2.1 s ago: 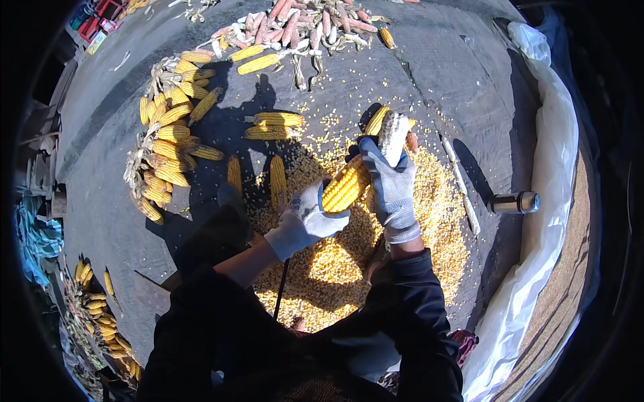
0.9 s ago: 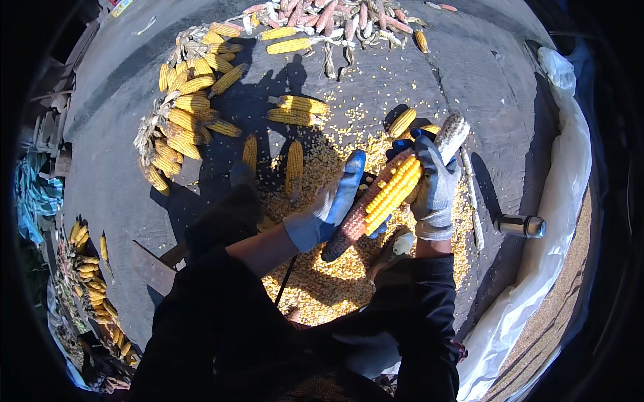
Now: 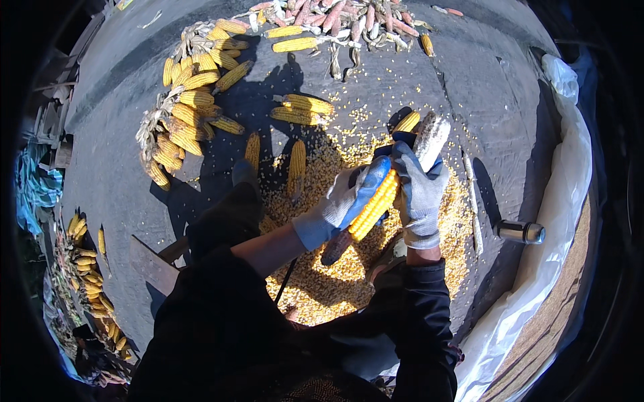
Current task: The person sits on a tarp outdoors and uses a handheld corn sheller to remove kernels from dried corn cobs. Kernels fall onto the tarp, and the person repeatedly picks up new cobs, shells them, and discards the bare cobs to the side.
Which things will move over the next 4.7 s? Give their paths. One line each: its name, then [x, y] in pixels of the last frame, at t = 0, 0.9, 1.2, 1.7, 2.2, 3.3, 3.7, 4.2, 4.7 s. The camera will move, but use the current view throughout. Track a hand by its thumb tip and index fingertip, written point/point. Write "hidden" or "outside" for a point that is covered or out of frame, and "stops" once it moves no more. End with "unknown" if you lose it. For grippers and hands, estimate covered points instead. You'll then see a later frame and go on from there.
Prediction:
yellow corn ear with reddish core: [370, 208] [368, 215] [381, 211] [387, 207] [383, 203] [367, 207] [359, 209] [372, 214] [391, 201]
bare white corn cob: [430, 144] [431, 153] [446, 148] [459, 148] [457, 149] [442, 153] [431, 157] [445, 152] [466, 153]
left hand: [372, 165]/[385, 173] [374, 176]/[380, 176] [375, 188]/[386, 175] [375, 185]/[385, 178] [361, 170]/[388, 180] [362, 161]/[378, 167] [364, 160]/[376, 164] [369, 169]/[380, 173] [375, 193]/[383, 193]
right hand: [397, 151]/[403, 142] [400, 157]/[411, 149] [415, 149]/[419, 144] [430, 144]/[434, 140] [430, 147]/[426, 134] [403, 154]/[412, 142] [393, 157]/[402, 141] [417, 149]/[423, 141] [441, 148]/[440, 144]

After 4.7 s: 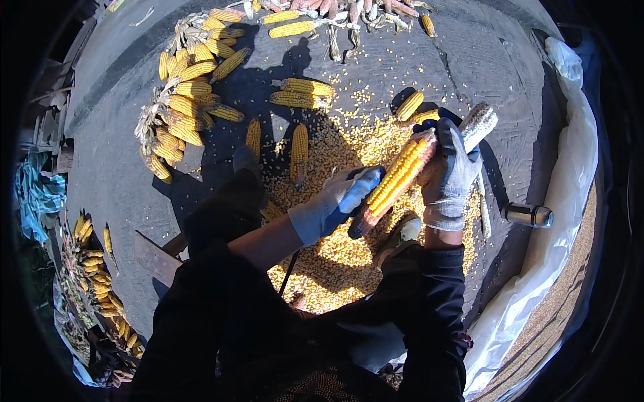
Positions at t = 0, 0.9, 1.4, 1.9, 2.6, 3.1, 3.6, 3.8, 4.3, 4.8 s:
yellow corn ear with reddish core: [395, 181] [389, 154] [384, 137] [387, 132] [379, 140] [390, 152] [391, 156] [385, 162] [384, 165] [389, 152]
bare white corn cob: [474, 129] [369, 122] stops
left hand: [379, 173]/[387, 173] [392, 198]/[384, 158] [382, 191]/[381, 179] [387, 187]/[382, 180] [384, 193]/[381, 199] [389, 206]/[389, 197] [378, 200]/[372, 175] [387, 212]/[379, 168] [386, 215]/[381, 184] [390, 198]/[375, 165]
right hand: [447, 124]/[446, 121] [404, 130]/[403, 119] [362, 150]/[390, 119] [367, 144]/[381, 122] [405, 127]/[401, 123] [422, 127]/[413, 118] [429, 122]/[415, 119] [410, 123]/[401, 125] [416, 128]/[405, 134] [424, 125]/[401, 121]

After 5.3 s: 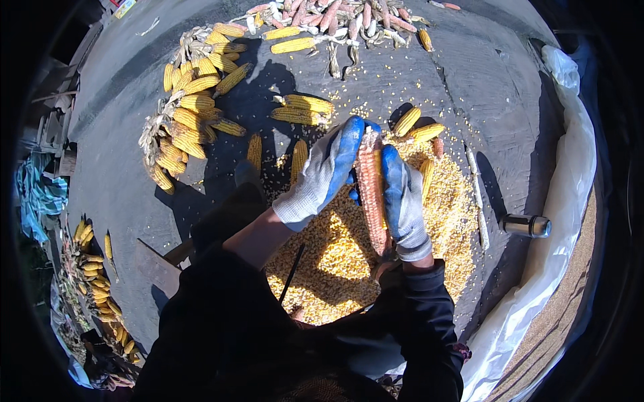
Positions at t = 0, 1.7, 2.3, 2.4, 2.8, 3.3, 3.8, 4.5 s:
yellow corn ear with reddish core: [371, 187] [325, 173] [316, 170] [322, 166] [364, 159] [363, 166] [366, 180] [347, 223]
left hand: [348, 124]/[362, 126] [305, 115]/[297, 96] [290, 110]/[287, 96] [294, 99]/[314, 101] [348, 161]/[364, 162] [346, 154]/[370, 183] [347, 169]/[376, 207] [334, 220]/[362, 241]
right hand: [385, 162]/[369, 151] [347, 172]/[328, 159] [346, 170]/[320, 172] [330, 182]/[323, 168] [369, 161]/[386, 152] [377, 151]/[372, 155] [405, 139]/[398, 141] [404, 163]/[412, 157]

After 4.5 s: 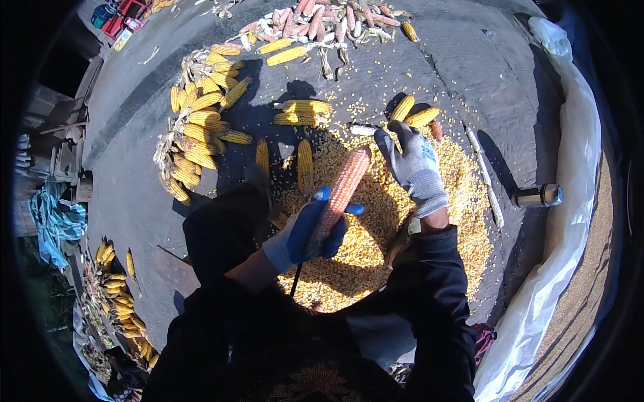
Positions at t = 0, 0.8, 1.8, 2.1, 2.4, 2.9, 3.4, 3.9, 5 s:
full yellow corn ear with husk stub: [281, 220] [281, 220] [281, 220] [281, 220] [281, 220] [278, 207] [298, 172] [335, 231] [308, 309]
left hand: [325, 191]/[358, 213] [345, 190]/[361, 187] [290, 232]/[298, 231] [270, 227]/[271, 232] [281, 228]/[271, 241] [289, 224]/[282, 235] [302, 190]/[317, 188] [319, 193]/[339, 207] [318, 217]/[305, 212]
right hand: [384, 132]/[394, 128] [416, 147]/[420, 142] [410, 170]/[417, 159] [398, 175]/[403, 160] [399, 182]/[400, 164] [383, 184]/[383, 162] [378, 175]/[382, 157] [362, 212]/[344, 167] [312, 264]/[321, 247]

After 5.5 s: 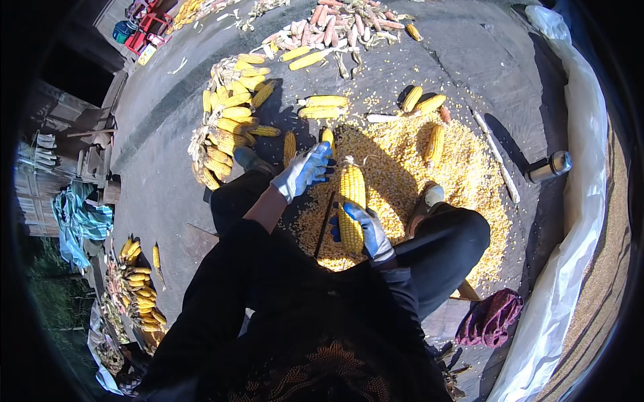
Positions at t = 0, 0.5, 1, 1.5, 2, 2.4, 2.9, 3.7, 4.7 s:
full yellow corn ear with husk stub: [352, 206] [343, 214] [333, 229] [333, 232] stops
left hand: [325, 141]/[331, 146] [328, 180]/[326, 179] [347, 199]/[344, 202] [345, 199]/[350, 205] [345, 210]/[343, 217] [347, 205]/[344, 208] stops
right hand: [347, 209]/[338, 207] [336, 225]/[345, 219] [331, 246]/[343, 237] [329, 244]/[334, 247] [330, 244]/[331, 248] [329, 251]/[340, 245] [329, 243]/[333, 245] [329, 253]/[348, 238] [333, 247]/[334, 248]

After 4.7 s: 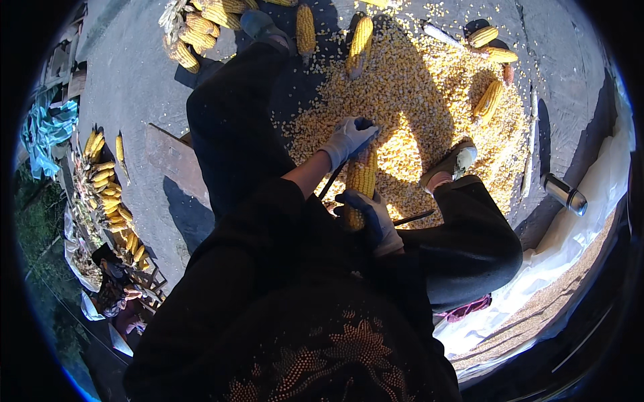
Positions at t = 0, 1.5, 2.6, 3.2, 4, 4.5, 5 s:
full yellow corn ear with husk stub: [360, 186] [366, 180] [358, 170] [359, 162] [369, 180] [357, 161] [359, 162]
left hand: [376, 128]/[368, 128] [378, 127]/[366, 127] [380, 132]/[360, 118] [382, 126]/[353, 105] [384, 127]/[363, 113] [380, 123]/[349, 100] [380, 125]/[348, 105]
right hand: [351, 193]/[348, 188] [357, 187]/[349, 185] [345, 184]/[350, 177] [337, 175]/[352, 167] [353, 189]/[352, 185] [340, 176]/[349, 169] [336, 173]/[345, 166]

